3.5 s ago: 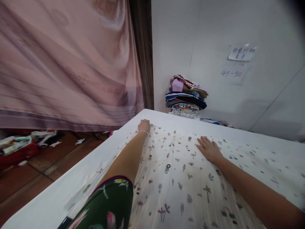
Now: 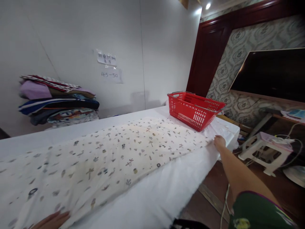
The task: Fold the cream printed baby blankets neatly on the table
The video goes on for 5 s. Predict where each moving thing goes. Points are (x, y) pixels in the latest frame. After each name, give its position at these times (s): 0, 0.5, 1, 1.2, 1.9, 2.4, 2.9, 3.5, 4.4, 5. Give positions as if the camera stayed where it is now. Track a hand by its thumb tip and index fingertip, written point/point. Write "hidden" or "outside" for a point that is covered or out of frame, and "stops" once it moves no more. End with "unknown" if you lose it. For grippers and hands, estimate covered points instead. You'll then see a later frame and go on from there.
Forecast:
cream printed baby blanket: hidden hidden (84, 176) (84, 177) (100, 161) (102, 160) (100, 160) (105, 167) (109, 167) (109, 164)

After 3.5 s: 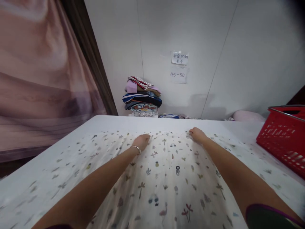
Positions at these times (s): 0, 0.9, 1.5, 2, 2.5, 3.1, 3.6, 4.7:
cream printed baby blanket: (155, 172) (157, 172) (158, 170) (148, 154) (150, 166) (148, 175) (142, 168) (153, 176)
left hand: (148, 138)/(150, 137) (149, 132)/(150, 131) (147, 132)/(148, 132) (197, 153)/(199, 149) (193, 177)/(196, 178) (187, 204)/(189, 205) (225, 175)/(230, 164) (222, 165)/(218, 162)
right hand: (191, 134)/(189, 134) (192, 132)/(190, 131) (199, 133)/(199, 133) (207, 153)/(205, 151) (241, 175)/(235, 171) (274, 205)/(260, 193) (258, 187)/(255, 182) (290, 204)/(294, 211)

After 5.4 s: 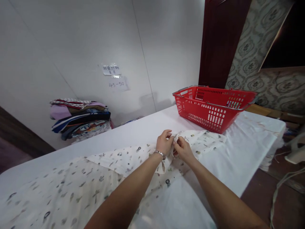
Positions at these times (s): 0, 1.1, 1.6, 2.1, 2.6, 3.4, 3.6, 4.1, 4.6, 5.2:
cream printed baby blanket: (102, 181) (101, 183) (106, 181) (115, 176) (74, 202) (85, 193) (89, 189) (89, 188) (85, 189) (87, 185)
left hand: (172, 137)/(172, 132) (173, 141)/(176, 139) (174, 142)/(176, 139) (179, 139)/(181, 138) (145, 156)/(147, 153) (149, 152)/(152, 148) (153, 151)/(154, 142) (148, 150)/(147, 151) (148, 155)/(148, 157) (140, 145)/(143, 146)
right hand: (174, 143)/(177, 145) (176, 142)/(175, 143) (177, 143)/(173, 143) (179, 143)/(176, 135) (188, 134)/(189, 132) (192, 113)/(194, 114) (194, 113)/(195, 114) (200, 119)/(201, 118) (203, 121)/(204, 119) (203, 110)/(205, 111)

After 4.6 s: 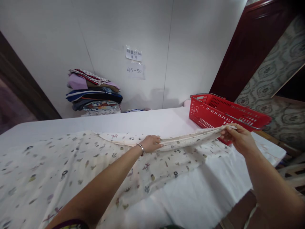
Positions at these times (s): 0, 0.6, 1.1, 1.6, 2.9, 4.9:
cream printed baby blanket: (107, 159) (111, 156) (146, 151) (146, 152) (148, 160) (110, 183)
left hand: (163, 145)/(160, 147) (160, 134)/(160, 136) (155, 113)/(156, 112) (160, 105)/(161, 105) (164, 126)/(164, 129) (104, 148)/(104, 148)
right hand: (227, 128)/(226, 127) (229, 119)/(229, 120) (285, 79)/(284, 80) (303, 63)/(303, 57) (189, 122)/(187, 118) unknown

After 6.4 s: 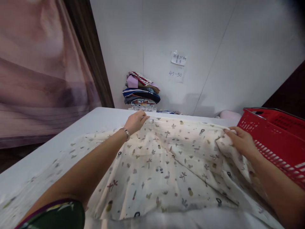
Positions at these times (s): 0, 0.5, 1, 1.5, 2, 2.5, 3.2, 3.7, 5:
cream printed baby blanket: (155, 162) (157, 161) (155, 174) (141, 182) (135, 184) (141, 180) (149, 175) stops
left hand: (148, 117)/(145, 119) (154, 119)/(151, 122) (173, 137)/(169, 138) (161, 154)/(160, 152) (127, 157)/(127, 154) (101, 151)/(100, 149) (86, 170)/(90, 164) (77, 172)/(81, 173) (69, 168)/(78, 162)

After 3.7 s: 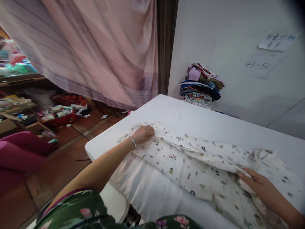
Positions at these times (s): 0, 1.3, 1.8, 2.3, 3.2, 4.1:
cream printed baby blanket: (205, 167) (207, 167) (202, 163) (205, 166) (205, 161) (234, 181)
left hand: (153, 134)/(154, 136) (150, 129)/(154, 128) (155, 111)/(155, 106) (195, 127)/(196, 120) (239, 179)/(245, 162) (221, 141)/(221, 139)
right hand: (238, 174)/(235, 172) (245, 170)/(242, 165) (246, 148)/(243, 148) (240, 136)/(240, 141) (253, 185)/(249, 170) outside/(289, 222)

